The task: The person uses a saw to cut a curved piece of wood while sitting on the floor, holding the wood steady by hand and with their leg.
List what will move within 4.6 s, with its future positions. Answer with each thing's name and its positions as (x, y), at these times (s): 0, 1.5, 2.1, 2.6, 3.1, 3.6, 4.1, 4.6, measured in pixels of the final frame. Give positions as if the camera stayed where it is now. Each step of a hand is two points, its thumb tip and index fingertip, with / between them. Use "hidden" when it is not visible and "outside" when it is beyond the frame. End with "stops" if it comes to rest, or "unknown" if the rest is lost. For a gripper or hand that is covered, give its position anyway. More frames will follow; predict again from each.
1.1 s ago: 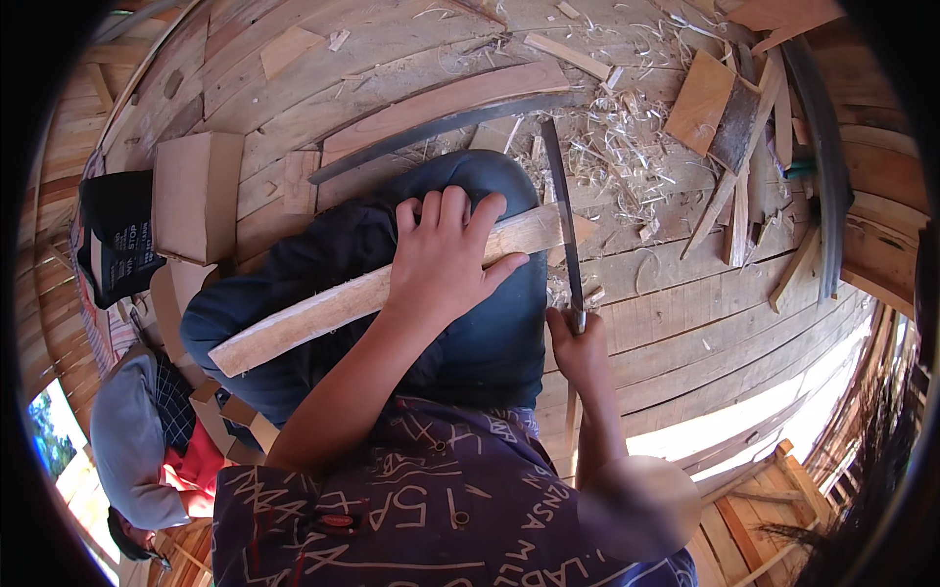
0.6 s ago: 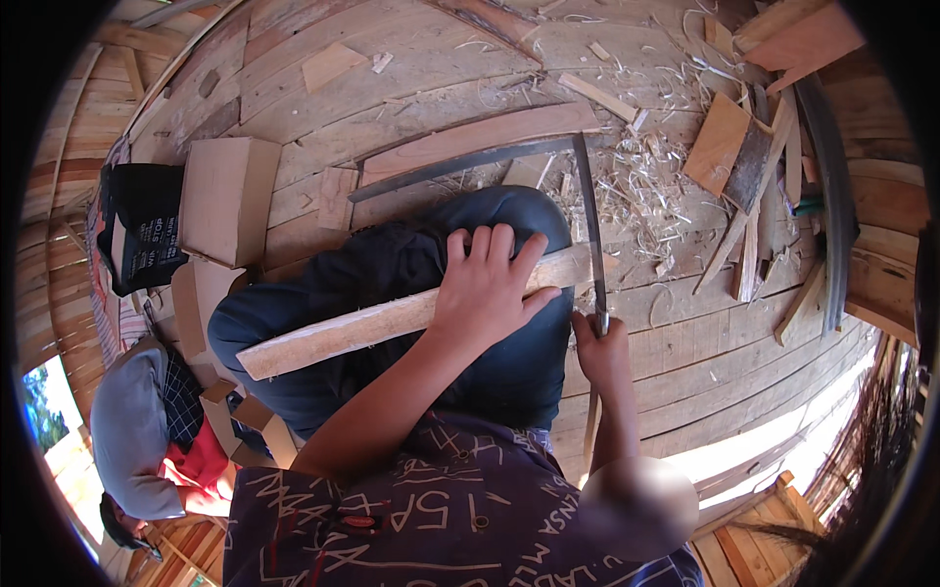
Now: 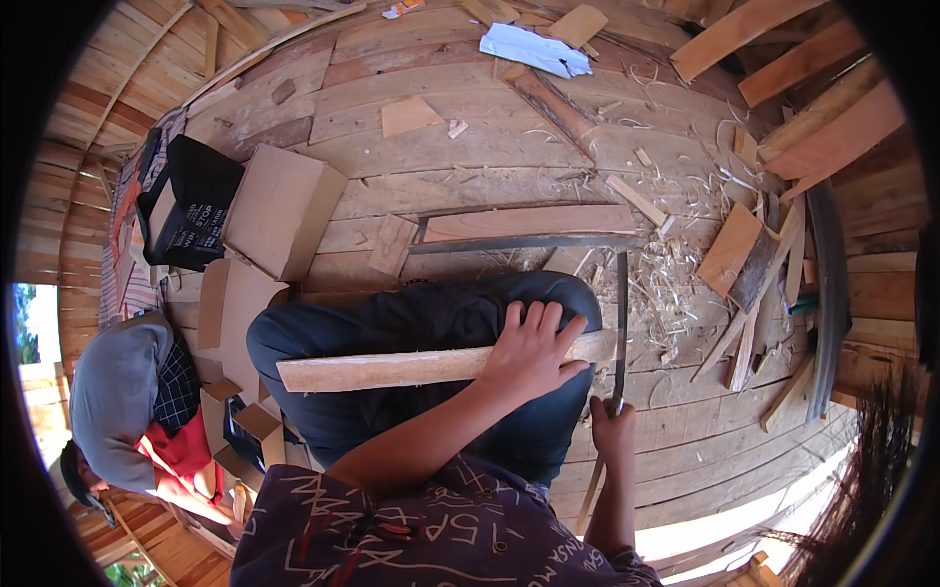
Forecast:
hand saw with dark blade and wooden handle: (620, 370) (621, 371) (618, 367) (621, 384) (621, 400) (623, 405) (630, 418) (626, 410)
long pale wooden strip: (448, 365) (456, 368) (467, 364) stops
right hand: (593, 401)/(598, 423) (593, 399)/(596, 419) (593, 395)/(597, 418) (595, 406)/(597, 429) (594, 424)/(601, 441) (595, 428)/(602, 451) (592, 444)/(599, 460) (594, 431)/(597, 454)

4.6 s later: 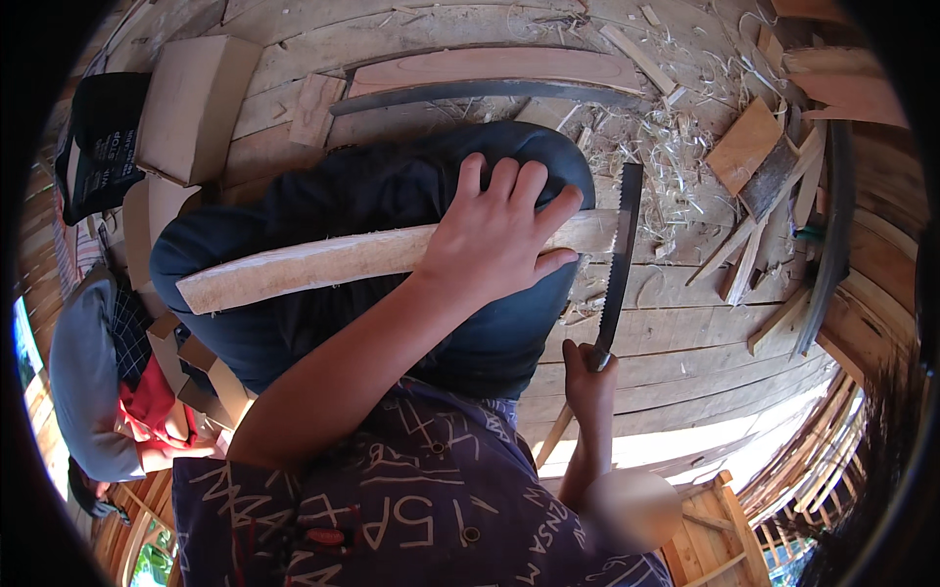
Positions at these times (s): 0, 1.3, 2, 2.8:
hand saw with dark blade and wooden handle: (611, 313) (611, 296) (621, 233) (610, 325)
right hand: (571, 335)/(574, 364) (573, 316)/(580, 347) (577, 269)/(586, 302) (566, 345)/(574, 376)

